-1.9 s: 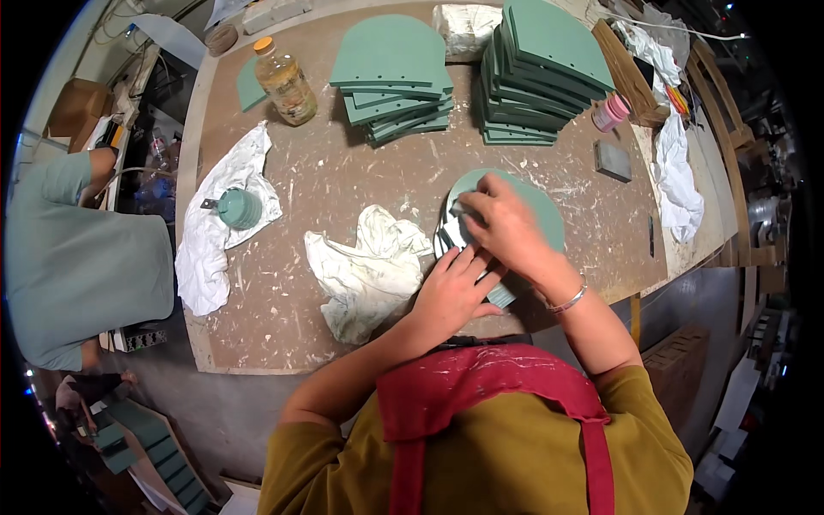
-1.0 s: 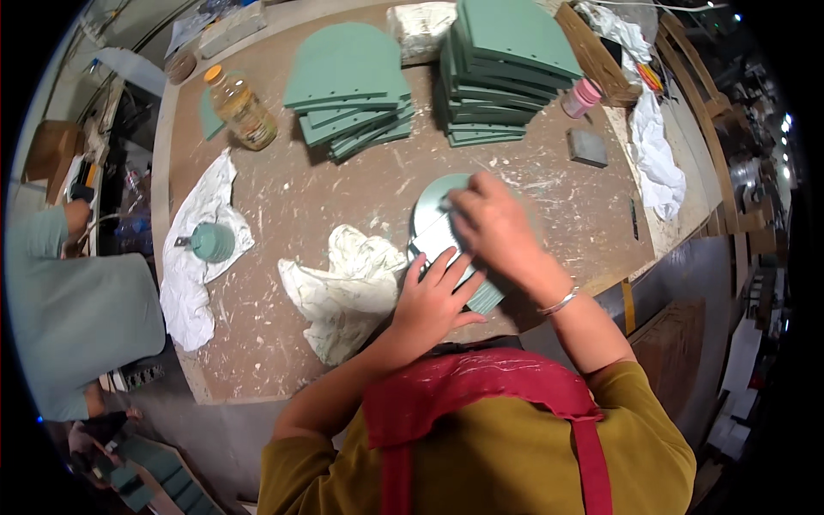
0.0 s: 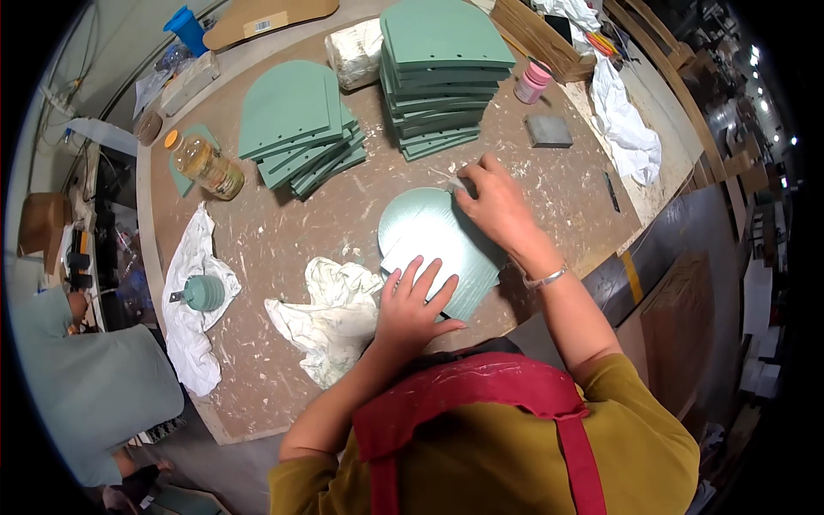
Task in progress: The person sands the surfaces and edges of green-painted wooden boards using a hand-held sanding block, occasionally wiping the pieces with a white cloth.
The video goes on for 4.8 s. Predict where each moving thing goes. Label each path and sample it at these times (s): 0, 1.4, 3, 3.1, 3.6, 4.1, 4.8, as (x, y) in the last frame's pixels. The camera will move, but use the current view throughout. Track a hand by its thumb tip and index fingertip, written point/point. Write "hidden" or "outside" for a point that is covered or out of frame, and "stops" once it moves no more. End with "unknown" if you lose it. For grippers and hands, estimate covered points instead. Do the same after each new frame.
small grey-green sanding block: (461, 184) (512, 222) (458, 341) (483, 331) (535, 278) (465, 333) (462, 312)
green arched wooden board: (439, 248) (451, 255) (455, 257) (458, 256) (451, 260) (446, 254) (453, 253)
left hand: (463, 327)/(453, 280) (429, 305)/(438, 267) (445, 280)/(457, 244) (448, 273)/(461, 238) (462, 263)/(459, 222) (452, 254)/(463, 217) (467, 245)/(460, 207)
right hand: (462, 192)/(466, 175) (522, 236)/(505, 216) (466, 347)/(468, 324) (485, 344)/(491, 319) (534, 290)/(542, 266) (471, 345)/(465, 321) (466, 327)/(468, 306)

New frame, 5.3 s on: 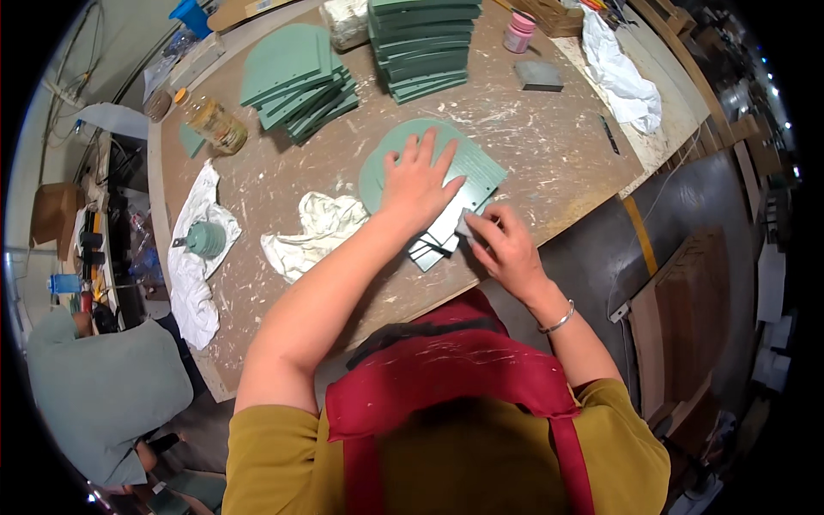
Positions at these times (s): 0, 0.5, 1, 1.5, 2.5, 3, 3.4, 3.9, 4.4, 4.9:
small grey-green sanding block: (466, 224) (476, 235) (448, 270) (484, 179) (436, 144) (434, 148) (430, 155) (399, 202) (420, 129) (370, 150)
stained white wiping cloth: (313, 234) (313, 234) (313, 234) (313, 234) (371, 195) (369, 168) (381, 137) (359, 151) (384, 211) (362, 224)
green arched wooden board: (447, 176) (448, 179) (445, 180) (432, 183) (432, 183) (432, 183) (432, 183) (440, 168) (430, 181) (429, 193)
left hand: (458, 179)/(450, 141) (459, 181)/(452, 143) (461, 178)/(453, 139) (384, 196)/(366, 148) (380, 248)/(377, 226) (392, 189)/(375, 160) (392, 164)/(382, 142) (349, 136)/(351, 137) (397, 225)/(395, 207) (405, 232)/(413, 203)
right hand: (476, 244)/(470, 219) (481, 249)/(481, 222) (459, 282)/(452, 258) (485, 186)/(480, 167) (442, 139)/(433, 135) (443, 138)/(431, 136) (436, 149)/(424, 144) (403, 209)/(394, 194) (424, 135)/(419, 116) (385, 160)/(379, 152)

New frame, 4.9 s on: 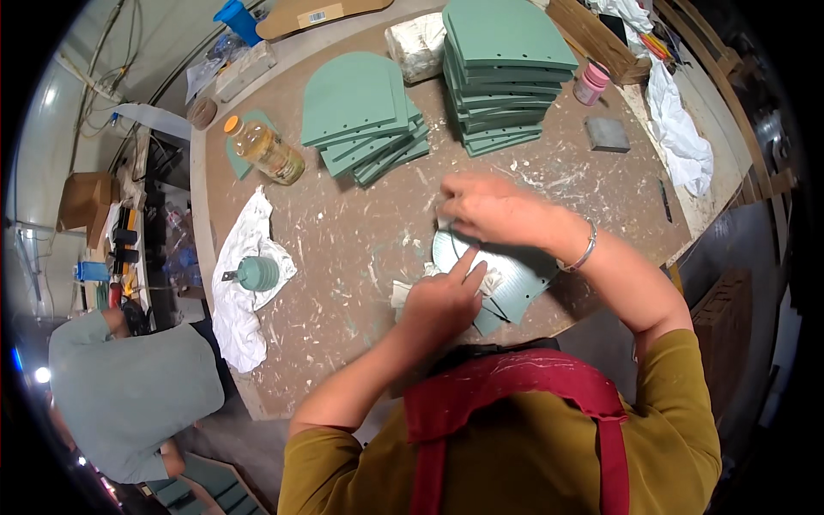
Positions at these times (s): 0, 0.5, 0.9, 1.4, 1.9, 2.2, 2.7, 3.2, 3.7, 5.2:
small grey-green sanding block: (445, 214) (490, 261) (483, 280) (477, 281) (471, 279) (464, 281) (541, 166) (542, 172) (562, 220) (574, 232)
stained white wiping cloth: (431, 288) (431, 244) (493, 181) (523, 188) (559, 212) (535, 172) (505, 263) (428, 263) (377, 294) (377, 294)
green arched wooden board: (497, 260) (510, 248) (509, 245) (506, 248) (504, 249) (494, 248) (509, 247) (509, 247) (503, 240) (490, 259)
left hand: (470, 296)/(480, 269) (432, 228)/(433, 201) (500, 186)/(496, 168) (528, 195)/(516, 187) (568, 235)/(563, 222) (545, 171)/(538, 163) (543, 292)/(541, 251) (411, 279)/(407, 262) (549, 285)/(537, 230) (351, 118)/(365, 87)
right hand: (460, 227)/(454, 217) (497, 269)/(489, 249) (484, 290)/(471, 270) (477, 294)/(466, 272) (471, 294)/(463, 271) (464, 296)/(456, 271) (556, 165)/(539, 154) (555, 167)/(537, 159) (574, 215)/(561, 206) (588, 230)/(575, 220)

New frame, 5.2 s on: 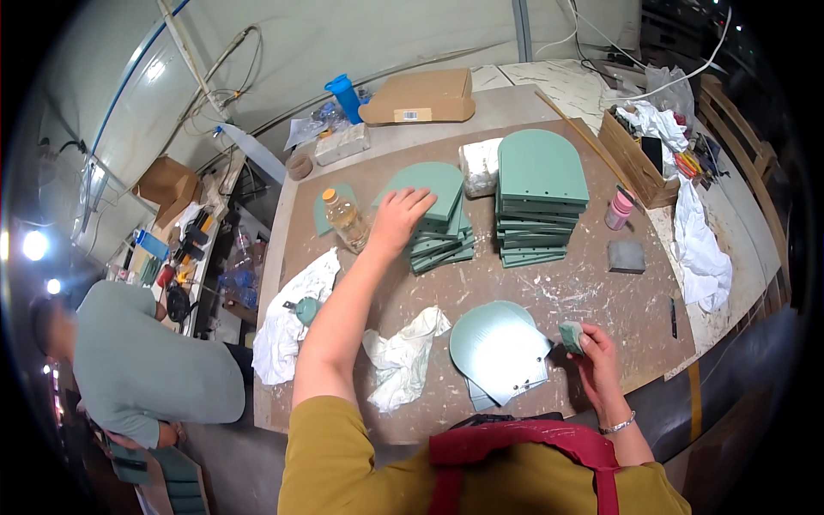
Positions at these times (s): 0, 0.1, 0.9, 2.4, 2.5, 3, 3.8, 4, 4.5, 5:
small grey-green sanding block: (572, 337) (571, 338) (450, 203) (568, 318) (543, 315) (455, 373) (455, 362) (473, 305) (485, 287) (501, 287)
green arched wooden board: (420, 191) (428, 190) (423, 196) (503, 333) (504, 338) stops
left hand: (420, 217)/(435, 196) (421, 223)/(435, 200) (402, 221)/(387, 206) (530, 358)/(533, 331) (531, 363)/(538, 340) (540, 355)/(534, 327) (540, 367)/(539, 336) (540, 366)/(541, 337) (538, 365)/(540, 337) (542, 354)/(545, 328)
right hand: (583, 337)/(575, 328) (582, 337)/(575, 327) (455, 195)/(453, 198) (581, 315)/(569, 303) (556, 315)/(547, 300) (470, 373)/(459, 373) (470, 364)/(462, 358) (482, 307)/(474, 306) (491, 288)/(483, 286) (505, 289)/(501, 279)

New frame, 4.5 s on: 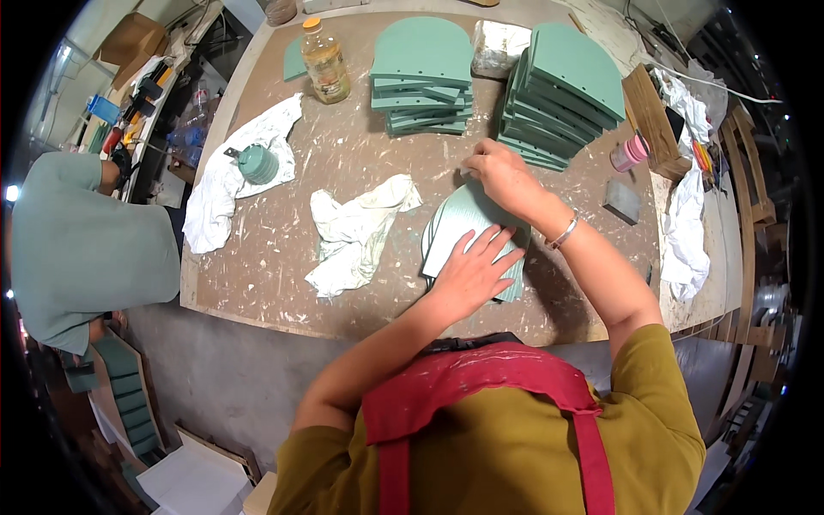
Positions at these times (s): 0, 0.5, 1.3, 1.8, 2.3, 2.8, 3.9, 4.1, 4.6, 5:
small grey-green sanding block: (469, 171) (487, 178) (528, 195) (523, 193) (517, 184) (520, 193) (507, 188) (527, 187) (517, 190) (538, 231)
left hand: (509, 279)/(519, 248) (515, 268)/(525, 240) (513, 265)/(524, 237) (509, 265)/(518, 237) (508, 263)/(516, 236) (509, 264)/(518, 238) (508, 261)/(517, 236) (503, 261)/(513, 238) (486, 254)/(499, 230) (489, 250)/(502, 227)
right hand: (476, 175)/(467, 170) (491, 181)/(489, 169) (530, 202)/(530, 194) (524, 197)/(526, 190) (520, 187)/(522, 175) (520, 197)/(522, 186) (512, 190)/(514, 181) (524, 191)/(527, 181) (517, 191)/(519, 184) (538, 237)/(540, 224)

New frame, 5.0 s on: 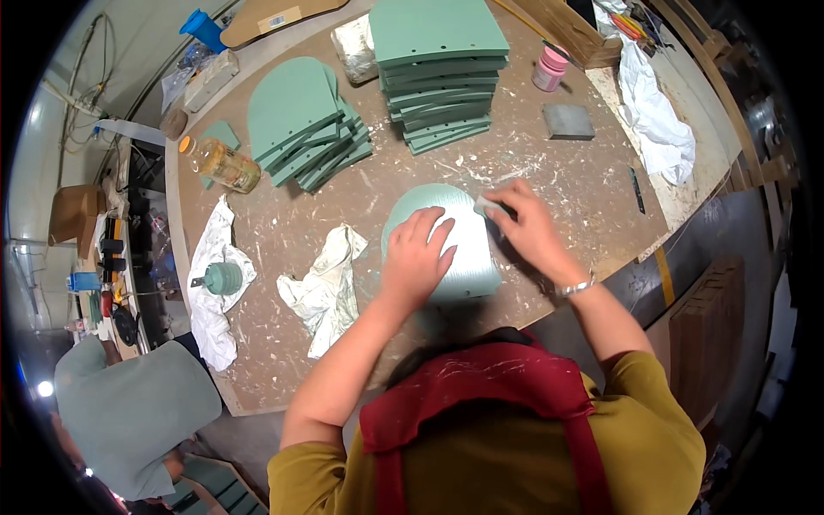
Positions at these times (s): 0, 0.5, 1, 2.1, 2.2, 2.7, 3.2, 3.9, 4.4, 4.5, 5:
small grey-green sanding block: (489, 206) (482, 208) (483, 208) (500, 259) (487, 212) (503, 304) (469, 318) (457, 308) (505, 279) (544, 262) (563, 250)
green arched wooden board: (443, 243) (443, 245) (439, 245) (433, 248) (437, 245) (438, 243) (451, 251) (455, 251) (456, 253) (458, 252) (451, 252)
left hand: (450, 250)/(451, 223) (446, 248)/(448, 220) (445, 249)/(446, 222) (442, 250)/(441, 221) (443, 248)/(444, 219) (446, 243)/(444, 215) (467, 248)/(469, 215) (470, 244)/(473, 214) (465, 247)/(469, 215) (466, 246)/(470, 214) (373, 279)/(362, 242)
right hand: (491, 212)/(489, 198) (486, 217)/(479, 195) (493, 216)/(477, 195) (507, 275)/(492, 256) (497, 223)/(486, 200) (512, 314)/(503, 292) (470, 328)/(473, 305) (463, 321)/(462, 302) (503, 293)/(507, 271) (541, 268)/(550, 248) (569, 256)/(569, 232)

